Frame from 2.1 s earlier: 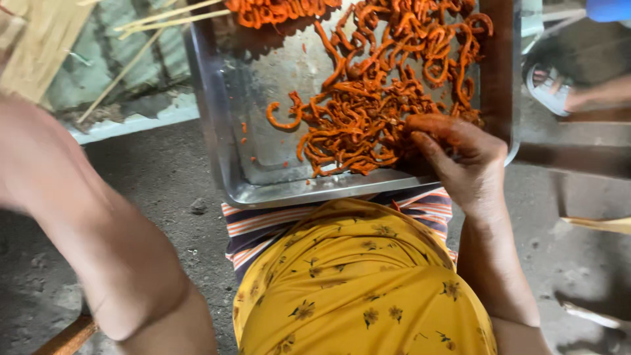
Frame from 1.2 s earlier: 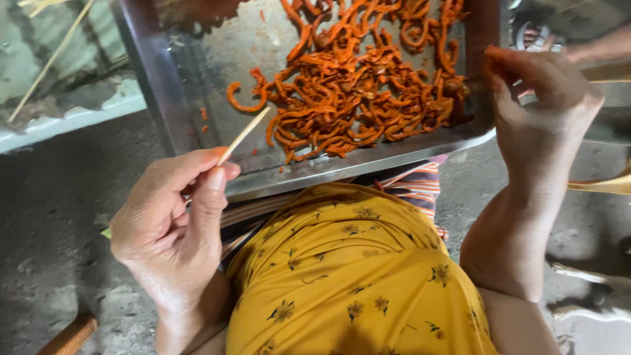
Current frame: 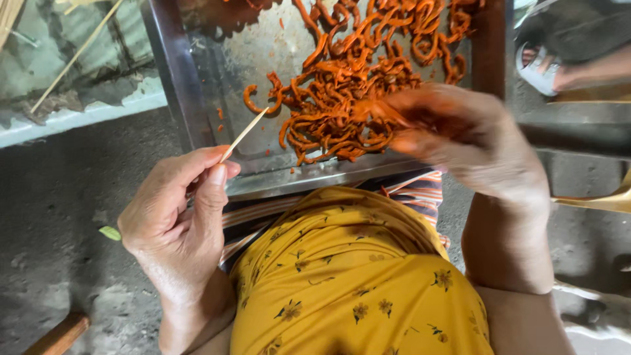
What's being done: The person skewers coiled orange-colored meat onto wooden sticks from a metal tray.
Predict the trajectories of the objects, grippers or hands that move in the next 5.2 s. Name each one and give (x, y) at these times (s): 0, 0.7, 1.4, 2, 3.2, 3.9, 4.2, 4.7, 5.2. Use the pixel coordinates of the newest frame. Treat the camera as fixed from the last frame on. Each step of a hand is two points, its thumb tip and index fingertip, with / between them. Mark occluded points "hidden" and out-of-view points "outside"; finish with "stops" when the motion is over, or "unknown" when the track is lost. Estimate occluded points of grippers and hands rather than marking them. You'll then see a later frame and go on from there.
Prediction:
wooden skewer: (229, 152) (245, 150) (356, 129) (398, 124) (389, 123) (377, 119) (378, 117) (377, 119) (363, 107)
orange marinated meat strip: (375, 110) (423, 94) (444, 81) (439, 80) (422, 113) (413, 89) (411, 86) (405, 89) (386, 83)
left hand: (222, 163)/(217, 154) (239, 161)/(237, 151) (335, 144)/(347, 122) (372, 138)/(395, 112) (358, 147)/(384, 114) (351, 135)/(376, 111) (352, 132)/(373, 109) (359, 131)/(375, 110) (352, 119)/(357, 99)
right hand: (410, 136)/(399, 103) (432, 101)/(427, 73) (471, 111)/(470, 79) (456, 98)/(469, 74) (434, 99)/(430, 80) (434, 92)/(431, 78) (428, 96)/(432, 81) (425, 94)/(423, 80) (405, 120)/(409, 91)

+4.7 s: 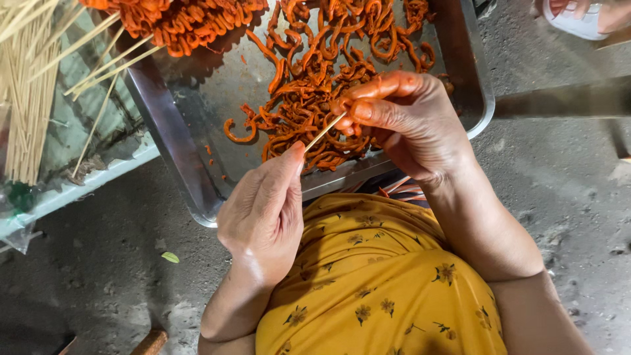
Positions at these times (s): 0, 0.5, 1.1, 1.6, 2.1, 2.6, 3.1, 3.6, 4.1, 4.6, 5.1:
wooden skewer: (308, 148) (294, 139) (304, 147) (306, 148) (306, 150) (303, 146) (304, 146) (307, 146) (309, 149) (299, 147) (303, 146)
orange marinated meat strip: (347, 106) (331, 102) (347, 109) (347, 110) (347, 113) (344, 107) (343, 108) (346, 113) (349, 120) (327, 116) (331, 116)
left hand: (298, 160)/(295, 144) (288, 150)/(281, 134) (297, 161)/(290, 144) (298, 162)/(293, 145) (295, 168)/(292, 147) (296, 163)/(288, 143) (297, 161)/(288, 143) (292, 161)/(291, 143) (296, 163)/(294, 146) (297, 156)/(286, 143) (296, 163)/(290, 147)
right hand: (367, 107)/(365, 93) (359, 133)/(356, 104) (379, 94)/(377, 81) (372, 96)/(366, 86) (372, 100)/(365, 95) (368, 98)/(355, 80) (368, 100)/(360, 89) (366, 111)/(364, 98) (366, 111)/(363, 102) (383, 100)/(376, 93) (371, 98)/(362, 83)

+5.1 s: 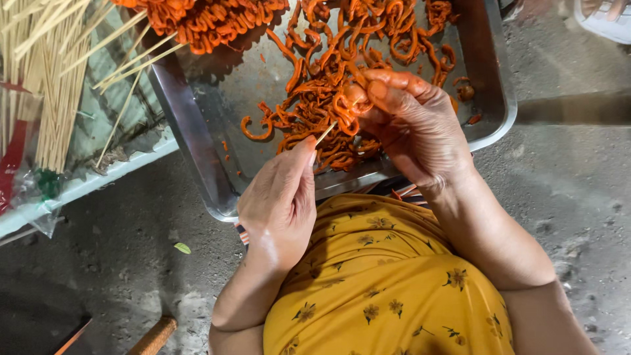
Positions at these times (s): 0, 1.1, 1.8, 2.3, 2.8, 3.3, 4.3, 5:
wooden skewer: (318, 140) (320, 136) (317, 138) (316, 139) (317, 144) (318, 141) (292, 153) (199, 154)
orange marinated meat strip: (348, 109) (347, 107) (348, 107) (347, 110) (345, 112) (348, 111) (306, 137) (208, 134)
left hand: (311, 156)/(306, 141) (307, 157)/(307, 136) (305, 155)/(302, 136) (306, 157)/(304, 137) (307, 160)/(304, 142) (310, 155)/(306, 139) (278, 170)/(275, 157) (197, 172)/(189, 168)
right hand: (390, 92)/(381, 77) (376, 104)/(363, 89) (379, 95)/(374, 81) (375, 105)/(376, 86) (374, 108)/(375, 93) (394, 102)/(385, 53) (336, 137)/(320, 112) (395, 22)/(374, 4)

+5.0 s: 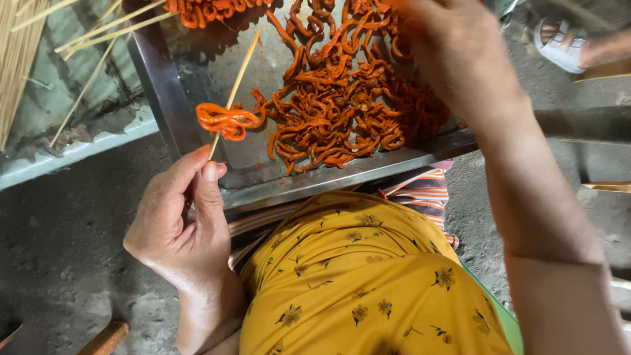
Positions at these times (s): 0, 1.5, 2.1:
wooden skewer: (216, 141) (225, 142) (229, 149)
orange marinated meat strip: (227, 120) (236, 121) (241, 128)

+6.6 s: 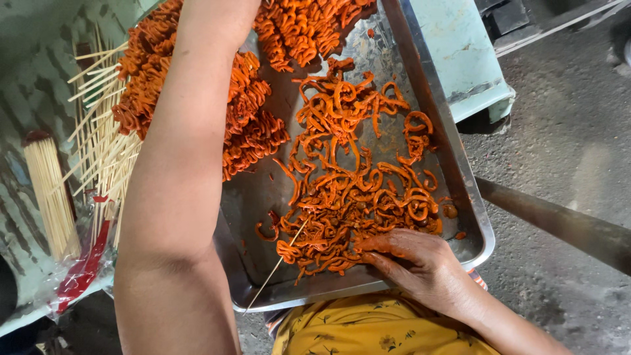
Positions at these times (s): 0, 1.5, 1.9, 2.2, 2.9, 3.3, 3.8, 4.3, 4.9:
wooden skewer: (277, 264) (277, 264) (268, 266) (273, 266) (276, 277) (275, 273) (272, 269) (279, 261) (264, 260)
orange marinated meat strip: (359, 247) (359, 232) (360, 239) (364, 235) (344, 235) (343, 225) (337, 228) (325, 244) (331, 218)
right hand: (374, 262)/(370, 246) (378, 236)/(373, 222) (376, 236)/(372, 223) (372, 232)/(372, 221) (355, 224)/(347, 222) (351, 221)/(346, 215) (349, 225)/(345, 216) (328, 248)/(319, 235) (361, 235)/(361, 225)

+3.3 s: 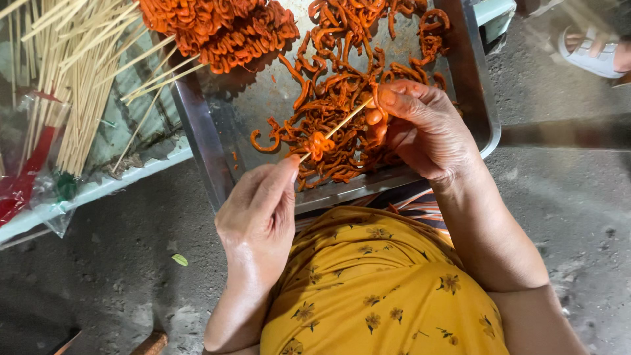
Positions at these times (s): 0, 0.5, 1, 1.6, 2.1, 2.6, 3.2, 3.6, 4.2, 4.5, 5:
wooden skewer: (305, 157) (301, 153) (302, 152) (288, 147) (305, 155) (308, 153) (304, 154) (309, 154) (314, 158) (299, 150) (312, 156)
orange marinated meat strip: (318, 146) (314, 145) (318, 144) (302, 136) (319, 144) (323, 142) (319, 143) (323, 143) (328, 147) (313, 139) (326, 146)
orange marinated meat strip: (379, 106) (372, 109) (373, 111) (363, 103) (371, 100) (377, 102) (372, 101) (371, 105) (363, 116) (351, 107) (367, 113)
left hand: (297, 174)/(295, 158) (284, 166)/(285, 153) (292, 164)/(290, 150) (278, 158)/(272, 146) (296, 167)/(290, 155) (295, 167)/(294, 153) (296, 167)/(291, 154) (294, 172)/(297, 154) (299, 172)/(302, 158) (292, 161)/(286, 149) (303, 168)/(300, 156)
right hand: (392, 97)/(381, 97) (389, 100)/(380, 98) (384, 106)/(359, 109) (395, 119)/(397, 105) (396, 92)/(395, 83) (396, 98)/(395, 88) (397, 100)/(383, 89) (390, 101)/(395, 93) (382, 113)/(383, 100) (376, 133)/(375, 108) (422, 90)/(415, 78)

